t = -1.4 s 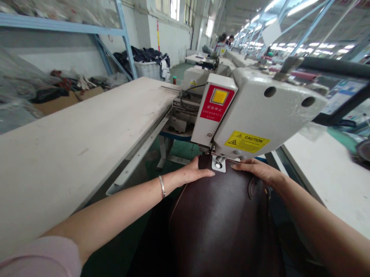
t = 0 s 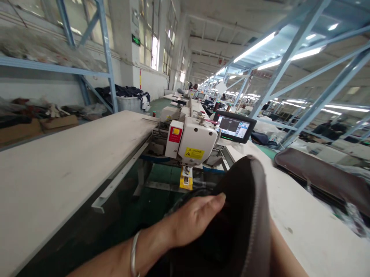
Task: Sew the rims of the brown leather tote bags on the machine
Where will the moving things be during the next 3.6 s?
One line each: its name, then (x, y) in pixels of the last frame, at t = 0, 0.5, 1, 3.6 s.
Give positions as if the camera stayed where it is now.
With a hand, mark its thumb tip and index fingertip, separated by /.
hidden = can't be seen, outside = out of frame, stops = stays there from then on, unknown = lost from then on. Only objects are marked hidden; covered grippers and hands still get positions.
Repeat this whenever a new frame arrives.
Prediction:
brown leather tote bag: (215, 237) (237, 262) (177, 272) (163, 217)

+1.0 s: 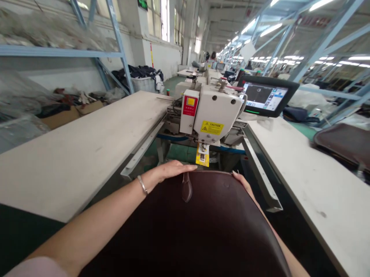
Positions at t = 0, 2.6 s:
brown leather tote bag: (194, 231) (180, 187)
right hand: (230, 169)/(224, 176) (210, 155)/(207, 154)

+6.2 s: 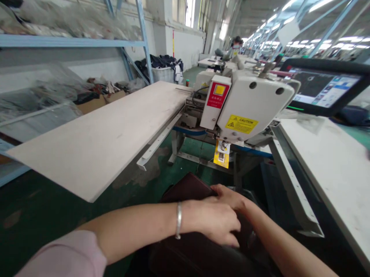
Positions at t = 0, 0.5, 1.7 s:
brown leather tote bag: (199, 235) (214, 221) (228, 189)
right hand: (207, 203)/(205, 201) (230, 190)/(235, 196) (243, 152)/(252, 160)

